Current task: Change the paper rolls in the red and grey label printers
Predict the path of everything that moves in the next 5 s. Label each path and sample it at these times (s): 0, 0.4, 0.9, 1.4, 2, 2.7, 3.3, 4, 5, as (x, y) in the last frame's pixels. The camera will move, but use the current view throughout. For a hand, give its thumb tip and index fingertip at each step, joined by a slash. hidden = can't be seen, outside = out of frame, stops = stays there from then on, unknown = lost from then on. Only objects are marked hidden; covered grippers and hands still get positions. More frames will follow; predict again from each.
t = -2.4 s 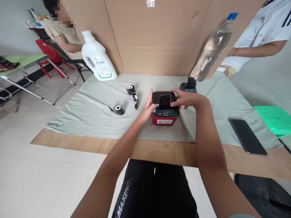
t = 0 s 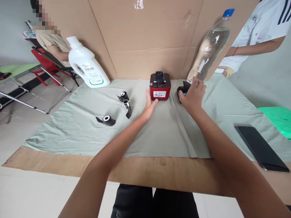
grey label printer: (183, 92) (185, 93) (169, 122) (169, 120) (168, 120) (169, 119) (169, 119) (169, 123) (167, 126)
left hand: (159, 101)/(151, 90) (165, 120)/(162, 103) (157, 125)/(162, 112) (155, 125)/(162, 116) (155, 124)/(162, 116) (154, 124)/(159, 112) (155, 126)/(161, 114) (156, 126)/(166, 122) (154, 125)/(165, 119)
right hand: (177, 92)/(190, 78) (178, 101)/(197, 91) (161, 126)/(178, 114) (161, 126)/(177, 113) (161, 124)/(176, 114) (161, 124)/(178, 113) (161, 124)/(176, 114) (183, 115)/(178, 107) (171, 115)/(169, 111)

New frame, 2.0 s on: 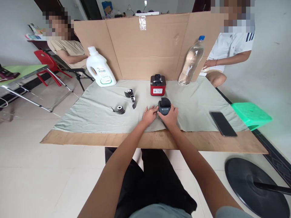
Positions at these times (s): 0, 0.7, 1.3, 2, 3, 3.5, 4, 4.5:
black paper roll: hidden hidden hidden hidden (165, 103) (159, 100) (150, 100) (150, 99)
left hand: (155, 113)/(160, 107) (154, 112)/(157, 104) (155, 113)/(159, 106) (156, 113)/(163, 110) (154, 112)/(162, 108) (153, 103)/(153, 99) (149, 102)/(148, 98) (149, 102)/(149, 99)
right hand: (159, 113)/(170, 105) (159, 112)/(171, 104) (159, 113)/(170, 105) (174, 104)/(171, 100) (166, 106)/(164, 104) (162, 103)/(160, 99) (153, 101)/(151, 98) (152, 102)/(149, 97)

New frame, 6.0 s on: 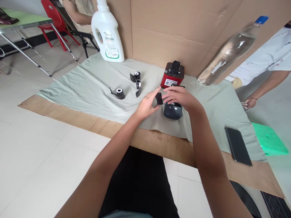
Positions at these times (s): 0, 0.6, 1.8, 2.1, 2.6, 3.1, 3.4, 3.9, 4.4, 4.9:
thin black paper roll: (138, 84) (138, 84) (138, 84) (138, 85) (138, 86) (154, 80) (173, 93) (177, 100) (174, 100) hidden
black paper roll: (159, 98) (159, 97) (143, 72) (126, 82) (126, 85) stops
left hand: (159, 105)/(162, 89) (161, 104)/(160, 98) (157, 99)/(154, 92) (161, 102)/(159, 95) (159, 103)/(159, 104) (159, 103)/(161, 102) (159, 103)/(162, 103) (159, 103)/(161, 103) (163, 106)/(165, 104) (168, 113)/(173, 107)
right hand: (164, 93)/(163, 92) (161, 99)/(160, 98) (143, 76)/(142, 72) (127, 82)/(126, 80) (136, 81)/(135, 79) (153, 81)/(156, 79) (173, 96)/(176, 92) (180, 100)/(178, 98) (176, 103)/(174, 100) (178, 93)/(176, 96)

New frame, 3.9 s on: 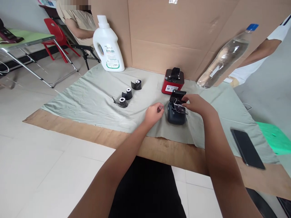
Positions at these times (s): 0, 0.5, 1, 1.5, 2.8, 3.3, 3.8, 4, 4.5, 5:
red label printer: (173, 82) (173, 82) (173, 82) (173, 82) (173, 82) (173, 82) (173, 82) (174, 83) (173, 102) (172, 107)
grey label printer: (176, 113) (177, 114) (178, 113) (177, 114) (176, 112) (196, 93) (194, 93) (201, 93) stops
left hand: (162, 109)/(164, 109) (167, 112)/(168, 111) (172, 119)/(176, 112) (173, 118)/(178, 110) (166, 117)/(167, 109) (169, 120)/(170, 112) (169, 104)/(169, 94) unknown
right hand: (183, 105)/(181, 103) (179, 108)/(177, 106) (181, 99)/(178, 101) (180, 108)/(175, 104) (167, 119)/(191, 103) (190, 101)/(213, 90) (189, 88)/(205, 76) (171, 87)/(178, 79) (171, 110)/(183, 96) (171, 118)/(186, 102)

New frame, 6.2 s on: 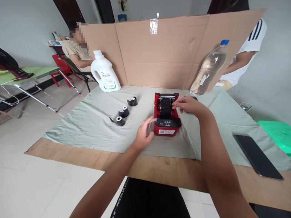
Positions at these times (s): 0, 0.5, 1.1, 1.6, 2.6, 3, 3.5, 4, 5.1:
black paper roll: (165, 107) (165, 109) (162, 111) (165, 110) (146, 110) (143, 110) (144, 109) (143, 108) (141, 102)
left hand: (152, 130)/(153, 117) (152, 130)/(153, 118) (152, 131)/(154, 118) (152, 131)/(154, 118) (150, 118)/(146, 105) (141, 109)/(143, 108) (142, 110)/(142, 107) (145, 114)/(142, 107) (148, 117)/(145, 109)
right hand: (174, 105)/(174, 108) (172, 114)/(168, 116) (171, 114)/(168, 113) (173, 114)/(168, 113) (153, 110)/(150, 107) (149, 112)/(147, 109) (147, 113)/(145, 108) (147, 112)/(145, 107) (143, 103)/(140, 100)

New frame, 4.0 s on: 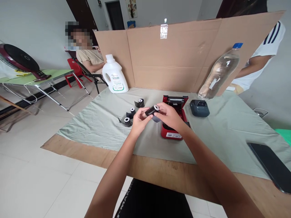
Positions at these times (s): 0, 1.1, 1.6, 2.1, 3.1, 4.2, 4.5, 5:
black paper roll: (132, 113) (132, 113) (132, 113) (133, 112) (173, 115) (180, 107) (185, 100) (173, 112)
black paper roll: (152, 110) (151, 104) (143, 110) stops
left hand: (153, 116)/(150, 110) (155, 119)/(152, 111) (157, 124)/(158, 123) unknown
right hand: (155, 115)/(153, 109) (151, 106)/(148, 102) (142, 112)/(142, 108) (135, 114)/(132, 110) (176, 115)/(174, 115) (185, 108)/(183, 109) (188, 101)/(186, 103) (178, 111)/(176, 113)

